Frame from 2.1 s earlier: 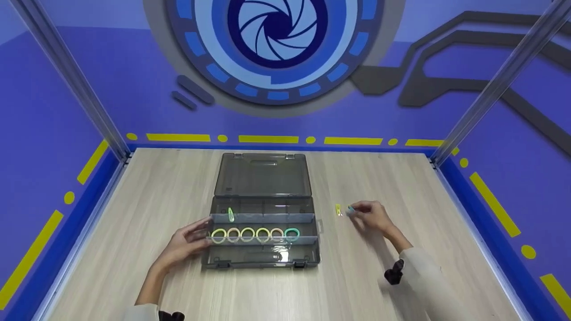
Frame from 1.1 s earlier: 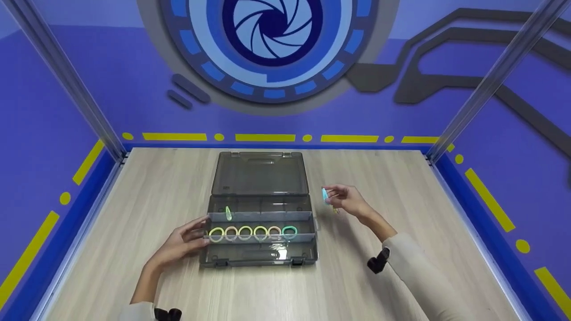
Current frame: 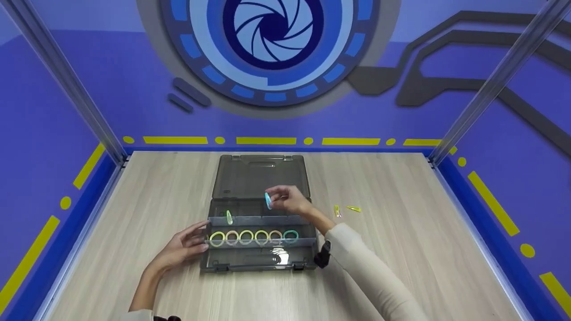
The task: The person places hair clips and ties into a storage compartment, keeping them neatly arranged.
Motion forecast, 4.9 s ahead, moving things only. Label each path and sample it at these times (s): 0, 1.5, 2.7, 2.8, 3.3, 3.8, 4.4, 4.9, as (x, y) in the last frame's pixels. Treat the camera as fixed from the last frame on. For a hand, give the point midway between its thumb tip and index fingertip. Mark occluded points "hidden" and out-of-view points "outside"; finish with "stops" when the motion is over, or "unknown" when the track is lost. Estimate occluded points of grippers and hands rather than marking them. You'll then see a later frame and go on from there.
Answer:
blue snap hair clip: (268, 201) (245, 216) hidden hidden (247, 218) stops
right hand: (273, 203) (252, 215) (249, 216) (250, 217) (258, 212) (294, 200) (344, 206) (358, 208)

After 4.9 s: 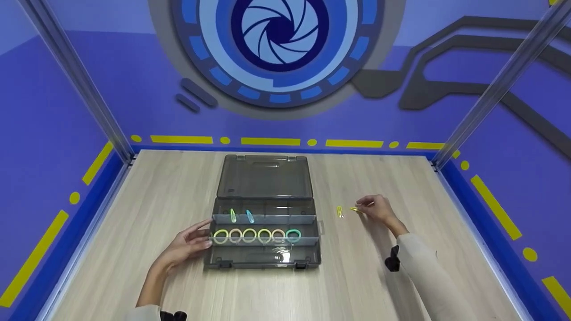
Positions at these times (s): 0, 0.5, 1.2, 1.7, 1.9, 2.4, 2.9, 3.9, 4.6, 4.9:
yellow snap hair clip: (355, 209) (356, 209) (353, 210) (351, 202) (348, 200) (341, 200) (329, 195) (305, 195) (282, 202) (273, 207)
right hand: (360, 209) (361, 213) (359, 215) (355, 209) (352, 205) (344, 205) (333, 202) (308, 197) (285, 204) (277, 210)

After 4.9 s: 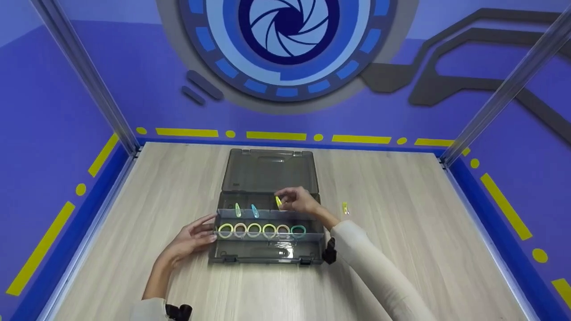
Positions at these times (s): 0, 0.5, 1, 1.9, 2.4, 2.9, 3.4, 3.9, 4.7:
right hand: (282, 205) (279, 208) (279, 210) (284, 208) (309, 196) (344, 199) (354, 207) (348, 208) (347, 210)

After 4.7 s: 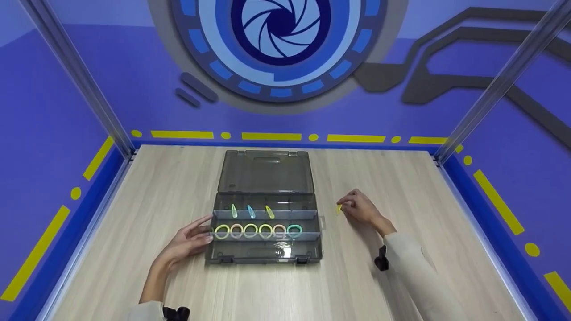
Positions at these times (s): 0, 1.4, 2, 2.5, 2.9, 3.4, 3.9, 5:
yellow snap hair clip: (339, 208) (340, 211) (341, 206) (342, 203) (345, 197) (345, 192) (333, 190) (290, 197)
right hand: (343, 209) (343, 209) (342, 208) (346, 207) (349, 203) (348, 193) (337, 192) (294, 198)

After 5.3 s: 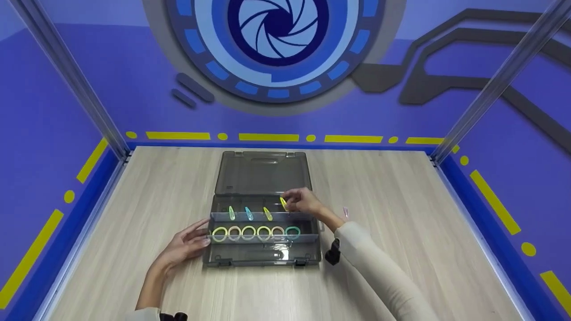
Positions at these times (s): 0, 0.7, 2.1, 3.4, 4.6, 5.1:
pink snap hair clip: (346, 212) (346, 212) (346, 212) (347, 214) (343, 208) (337, 201)
right hand: (288, 206) (288, 212) (328, 200) (350, 216) (348, 212) (339, 203)

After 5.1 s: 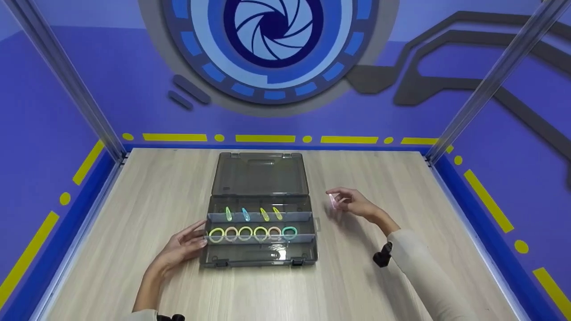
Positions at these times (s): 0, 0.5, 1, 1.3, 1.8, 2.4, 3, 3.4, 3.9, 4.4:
pink snap hair clip: (333, 201) (320, 197) (307, 195) (299, 198) (291, 204) (290, 210) stops
right hand: (336, 203) (323, 198) (310, 197) (302, 199) (293, 206) (295, 211) (296, 211) (295, 210) (307, 203) (327, 200)

